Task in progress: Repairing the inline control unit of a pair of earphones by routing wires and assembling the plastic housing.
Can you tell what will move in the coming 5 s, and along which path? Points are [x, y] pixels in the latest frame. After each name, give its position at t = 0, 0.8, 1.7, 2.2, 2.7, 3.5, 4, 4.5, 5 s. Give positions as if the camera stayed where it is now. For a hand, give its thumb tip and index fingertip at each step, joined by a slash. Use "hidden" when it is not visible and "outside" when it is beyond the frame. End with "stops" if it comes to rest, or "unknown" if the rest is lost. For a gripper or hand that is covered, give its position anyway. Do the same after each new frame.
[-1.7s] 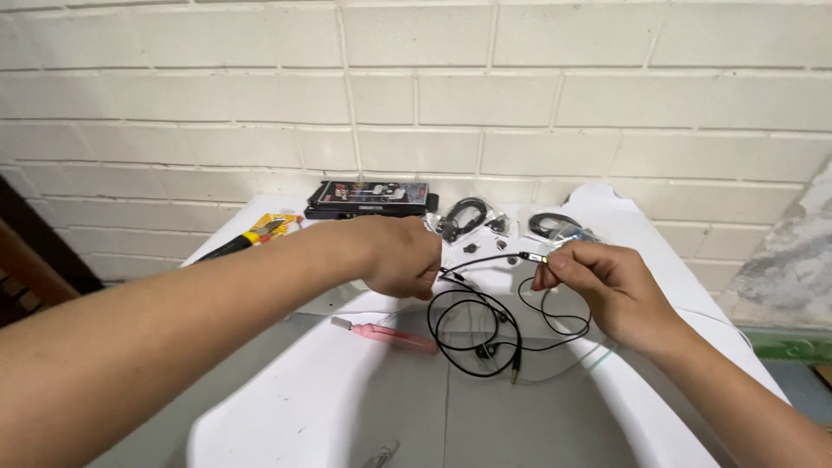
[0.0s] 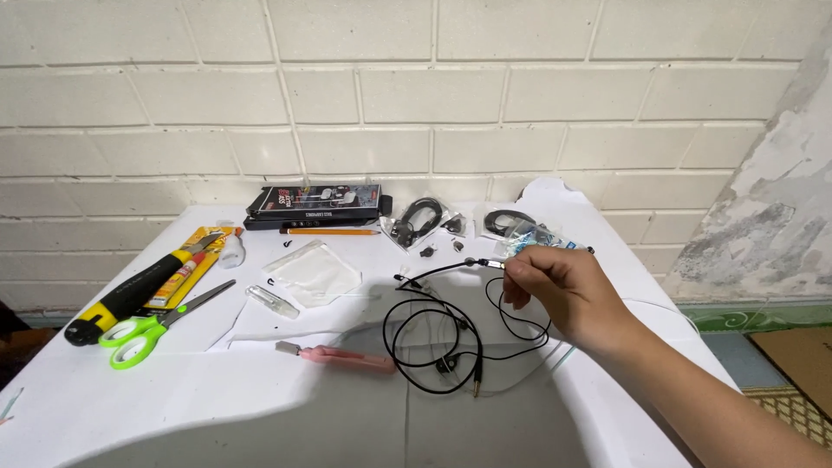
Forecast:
small black plastic housing cover: [399, 277] [399, 277] [399, 277] [399, 277] hidden hidden hidden [343, 202] [367, 190]
right hand: [510, 263]/[501, 295] [513, 271]/[498, 298] [509, 269]/[493, 294] [506, 271]/[496, 300] [508, 275]/[496, 305] [504, 278]/[494, 302] [506, 247]/[503, 266] [503, 246]/[500, 265] [499, 241]/[499, 263]

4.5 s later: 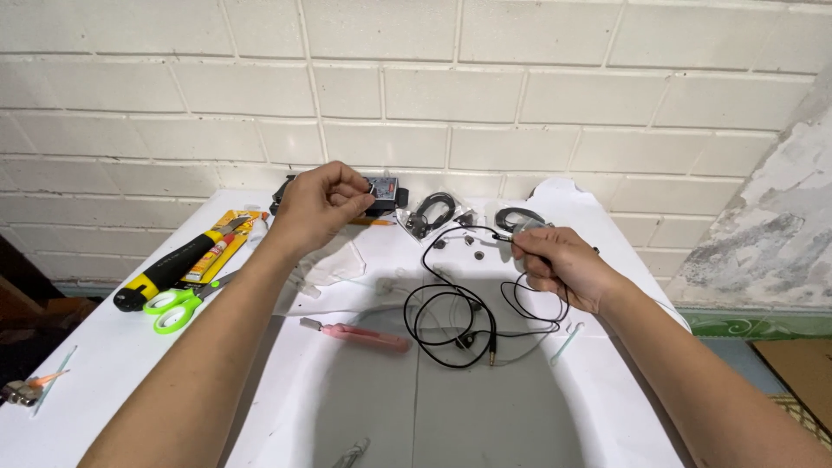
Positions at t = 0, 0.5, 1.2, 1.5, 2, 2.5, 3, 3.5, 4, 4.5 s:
black wired earphones with inline control: [473, 302] [474, 301] [480, 307] [480, 307] [483, 307] [486, 306] [485, 306] [490, 297] [495, 301] [498, 304]
small black plastic housing cover: [370, 189] [394, 179] [492, 230] [499, 234] [508, 241] [513, 243] [518, 246] [517, 245] [529, 254] [536, 255]
left hand: [365, 204]/[365, 189] [389, 198]/[390, 179] [484, 235]/[489, 224] [492, 243]/[501, 232] [481, 242]/[503, 245] [484, 238]/[504, 244] [492, 245]/[498, 248] [494, 245]/[501, 232] [498, 249]/[511, 249] [489, 256]/[525, 257]
right hand: [516, 237]/[513, 255] [513, 232]/[512, 252] [488, 240]/[490, 274] [497, 240]/[494, 275] [501, 256]/[486, 272] [523, 260]/[495, 274] [527, 262]/[495, 271] [545, 264]/[512, 243] [542, 274]/[515, 260] [535, 274]/[513, 269]

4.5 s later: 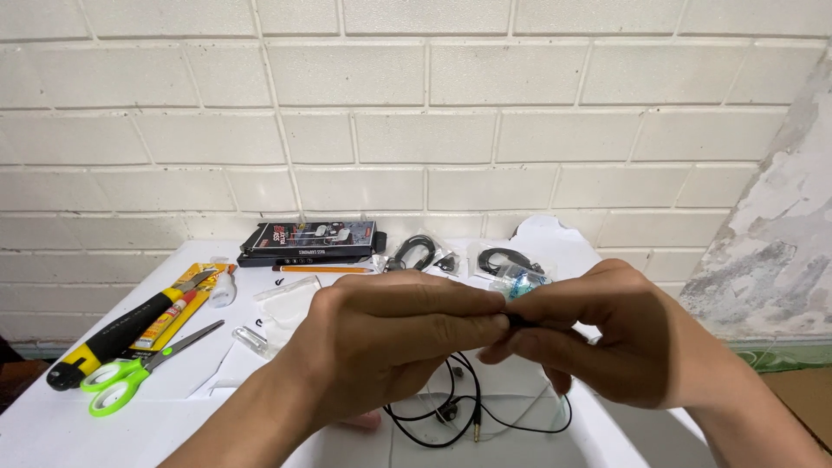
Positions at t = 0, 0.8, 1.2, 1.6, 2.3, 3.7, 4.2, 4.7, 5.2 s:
black wired earphones with inline control: [473, 382] [467, 373] [467, 375] [465, 374] [460, 369] [459, 371] [452, 370] stops
small black plastic housing cover: [515, 320] [485, 298] [477, 300] [469, 297] [455, 303] stops
left hand: [460, 325]/[500, 327] [466, 307]/[477, 288] [459, 304]/[468, 289] [451, 295]/[465, 291] [440, 306]/[443, 306] [437, 306]/[440, 300] [411, 300]/[445, 301] [406, 301]/[449, 303] [432, 303]/[440, 299]
right hand: [515, 341]/[491, 334] [499, 307]/[478, 303] [494, 309]/[470, 302] [487, 302]/[468, 309] [472, 306]/[476, 319] [467, 309]/[460, 337] [467, 304]/[478, 351] [461, 314]/[441, 308] [462, 309]/[457, 314]

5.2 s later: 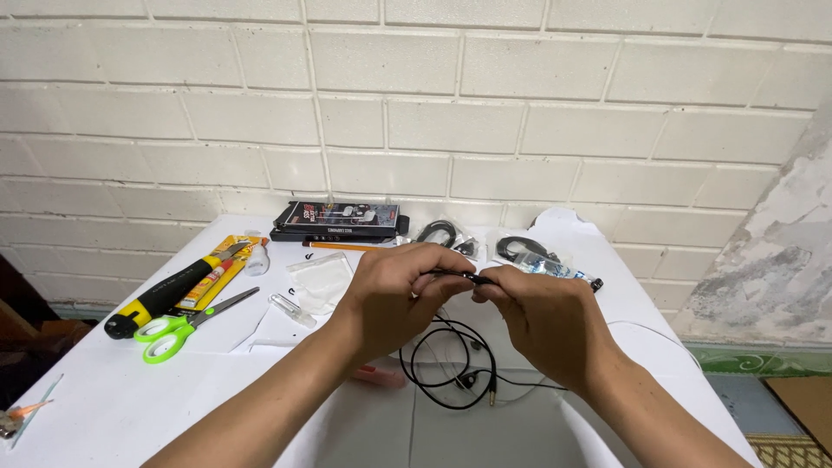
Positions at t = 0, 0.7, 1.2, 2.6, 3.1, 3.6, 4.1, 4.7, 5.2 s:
right hand: [487, 285]/[481, 291] [495, 284]/[482, 274] [497, 286]/[489, 268] [492, 282]/[490, 278] [490, 289]/[495, 279] [498, 276]/[490, 271] [497, 275]/[489, 267] [494, 289]/[491, 273] [492, 297]/[489, 281]

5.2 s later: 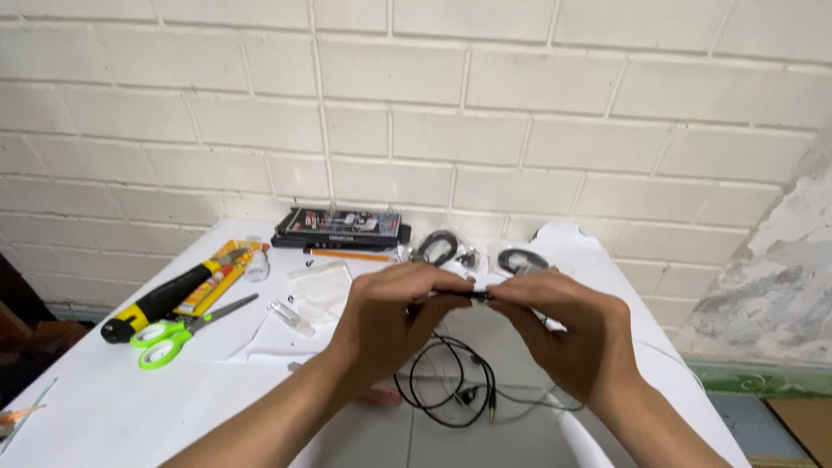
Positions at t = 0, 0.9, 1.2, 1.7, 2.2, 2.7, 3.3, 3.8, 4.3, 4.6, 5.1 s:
small black plastic housing cover: [478, 295] [483, 292] [482, 290] [488, 293] [469, 262] [482, 269] [490, 270] [492, 274] [495, 279] [499, 272] [485, 276]
left hand: [465, 299]/[467, 289] [466, 301]/[472, 283] [466, 299]/[472, 285] [465, 298]/[472, 283] [450, 267]/[453, 256] [460, 280]/[464, 263] [464, 283]/[469, 267] [467, 286]/[473, 268] [469, 291]/[475, 272] [475, 291]/[479, 274] [453, 278]/[469, 261]
right hand: [492, 309]/[489, 293] [501, 309]/[498, 289] [499, 304]/[500, 286] [491, 310]/[487, 290] [492, 309]/[491, 291] [493, 308]/[497, 290] [491, 306]/[504, 293] [493, 301]/[508, 289] [496, 299]/[504, 292] [502, 293]/[501, 290] [496, 280]/[493, 284]

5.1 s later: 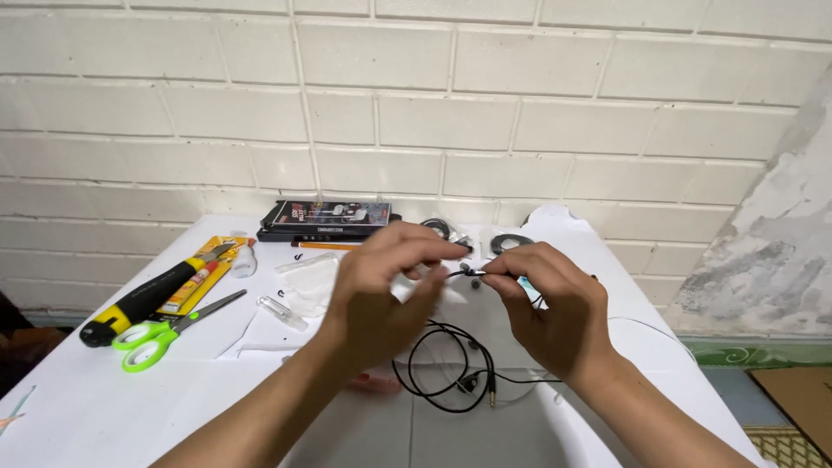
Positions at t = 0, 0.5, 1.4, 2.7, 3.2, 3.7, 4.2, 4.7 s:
black wired earphones with inline control: [473, 342] [472, 342] [477, 345] [475, 343] [479, 352] stops
small black plastic housing cover: [481, 262] [468, 267] [462, 272] hidden hidden [420, 244] [486, 284] [482, 285]
left hand: [448, 266]/[464, 248] [463, 282]/[463, 270] [452, 279]/[456, 280] [461, 287]/[454, 285] [470, 291]/[472, 292] [424, 252]/[402, 262] [471, 288]/[479, 276] [446, 295]/[475, 264]
right hand: [492, 266]/[488, 271] [492, 280]/[493, 275] [477, 291]/[481, 269] [491, 281]/[500, 319] [483, 287]/[485, 331] [478, 286]/[477, 331] [479, 291]/[465, 324] [494, 293]/[459, 306]

